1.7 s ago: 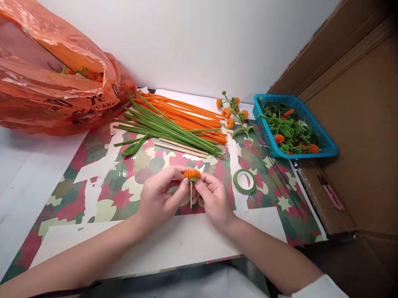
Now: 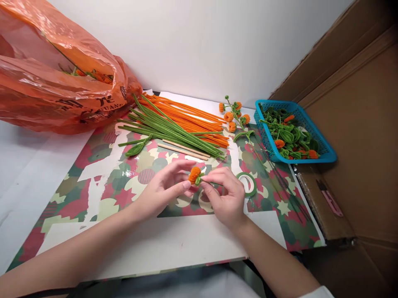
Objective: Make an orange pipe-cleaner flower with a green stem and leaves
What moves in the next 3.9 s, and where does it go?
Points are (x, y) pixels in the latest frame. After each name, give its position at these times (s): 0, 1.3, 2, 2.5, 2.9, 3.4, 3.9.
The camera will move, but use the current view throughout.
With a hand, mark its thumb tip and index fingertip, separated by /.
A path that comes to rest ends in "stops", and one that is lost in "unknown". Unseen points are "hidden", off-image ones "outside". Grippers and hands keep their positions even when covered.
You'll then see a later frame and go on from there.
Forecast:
orange pipe-cleaner flower with green stem: (196, 176) (194, 191) (195, 180) (197, 177) (196, 178) stops
left hand: (194, 182)/(199, 167) (197, 204)/(201, 187) (193, 185)/(204, 179) (191, 183)/(194, 181) (191, 183)/(190, 182) (189, 184)/(194, 186) (191, 186)/(192, 186)
right hand: (203, 181)/(201, 183) (191, 191)/(191, 203) (196, 185)/(198, 180) (199, 184)/(198, 183) (200, 183)/(200, 179) (200, 184)/(197, 185) (200, 184)/(198, 185)

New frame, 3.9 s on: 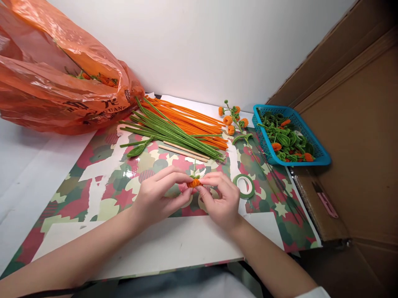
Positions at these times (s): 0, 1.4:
right hand: (200, 185)/(198, 185) (197, 179)/(197, 176)

